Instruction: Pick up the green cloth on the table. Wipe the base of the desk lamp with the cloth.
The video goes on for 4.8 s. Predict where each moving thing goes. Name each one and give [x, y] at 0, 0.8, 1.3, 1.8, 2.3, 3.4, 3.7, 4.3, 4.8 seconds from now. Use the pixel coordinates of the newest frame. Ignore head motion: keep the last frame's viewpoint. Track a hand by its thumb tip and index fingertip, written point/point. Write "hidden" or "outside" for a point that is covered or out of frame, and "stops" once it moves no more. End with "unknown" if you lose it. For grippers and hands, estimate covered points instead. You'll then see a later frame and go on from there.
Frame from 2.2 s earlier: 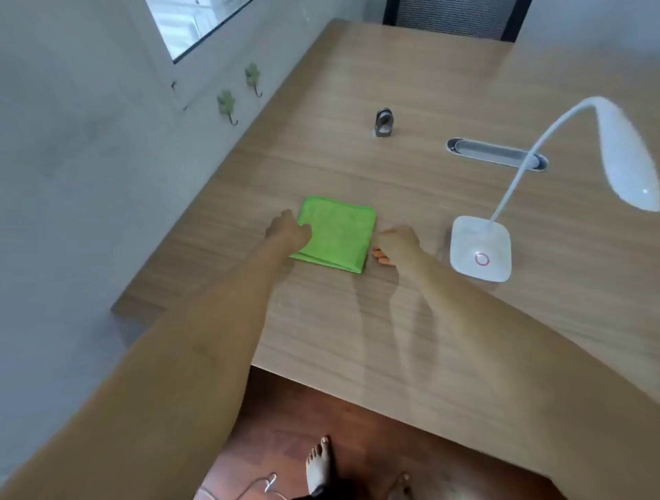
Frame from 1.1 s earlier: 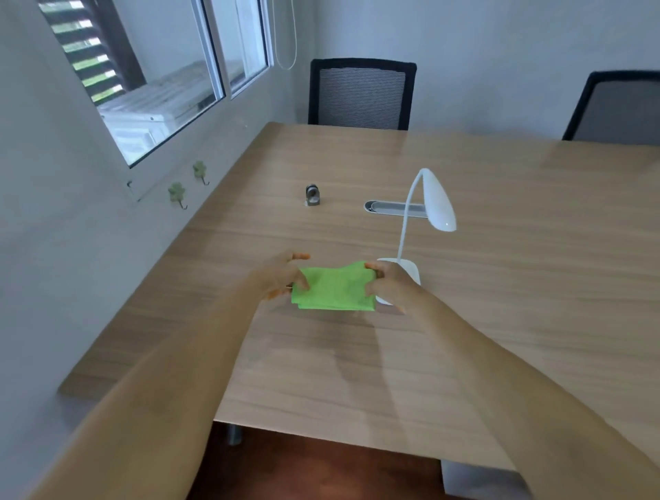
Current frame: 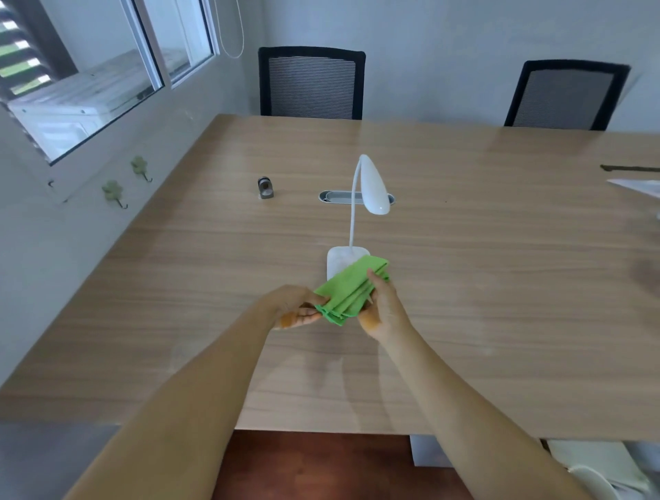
green cloth: [351, 290] [371, 258] [368, 279] [361, 292] [358, 279] [365, 267] [366, 258] [369, 265] [356, 262]
left hand: [329, 304]/[324, 300] [333, 282]/[322, 268] [336, 283]/[328, 260] [334, 283]/[327, 258] [336, 282]/[327, 261] [335, 286]/[330, 258] stops
right hand: [361, 268]/[361, 267] [387, 266]/[369, 252] [389, 290]/[365, 273] [376, 295]/[352, 281] [366, 285]/[344, 274] [372, 283]/[358, 264] [385, 271]/[368, 253] [388, 277]/[369, 257] [365, 270]/[345, 252]

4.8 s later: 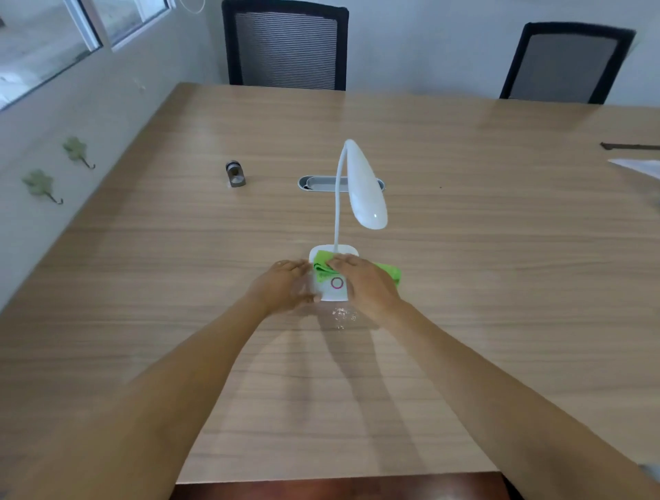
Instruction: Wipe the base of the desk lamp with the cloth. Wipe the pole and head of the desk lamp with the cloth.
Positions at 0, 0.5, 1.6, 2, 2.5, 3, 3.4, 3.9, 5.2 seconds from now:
green cloth: [342, 268] [341, 279] [362, 289] [365, 276] [359, 269] [410, 191] [364, 166] [361, 203] [371, 231]
left hand: [318, 296]/[309, 260] [312, 298]/[309, 257] [328, 289]/[317, 248] [320, 289]/[312, 254] [321, 288]/[312, 255] [314, 137]/[308, 145] [355, 141]/[363, 142] stops
right hand: [353, 277]/[330, 256] [365, 287]/[341, 271] [384, 298]/[358, 280] [369, 291]/[348, 273] [366, 284]/[349, 268] [445, 209]/[417, 181] [407, 186]/[358, 150] [413, 232]/[353, 195] [398, 253]/[358, 233]

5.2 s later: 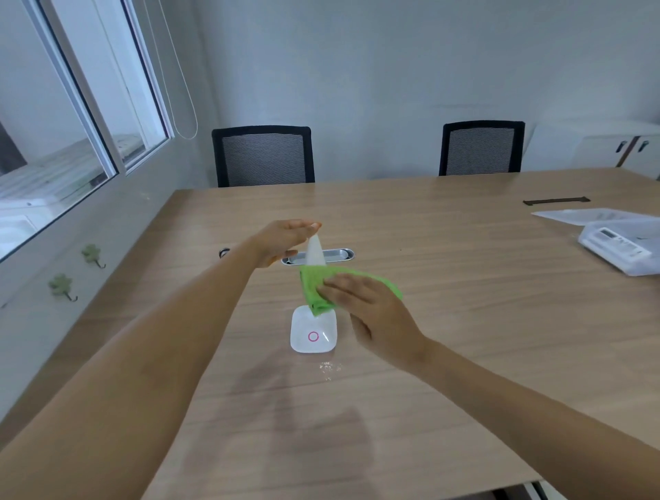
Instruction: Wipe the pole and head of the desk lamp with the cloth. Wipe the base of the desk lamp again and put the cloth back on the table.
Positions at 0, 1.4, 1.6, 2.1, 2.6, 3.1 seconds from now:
green cloth: [332, 286] [354, 328] [343, 324] [360, 338] [236, 359] [161, 388]
left hand: [320, 226]/[322, 226] [305, 342]/[296, 313] [305, 342]/[296, 314] [300, 345]/[290, 323] [223, 375]/[224, 373] [142, 385]/[122, 380]
right hand: [352, 298]/[324, 288] [352, 339]/[336, 323] [353, 334]/[333, 317] [369, 327]/[362, 325] [253, 349]/[251, 344] [197, 380]/[197, 379]

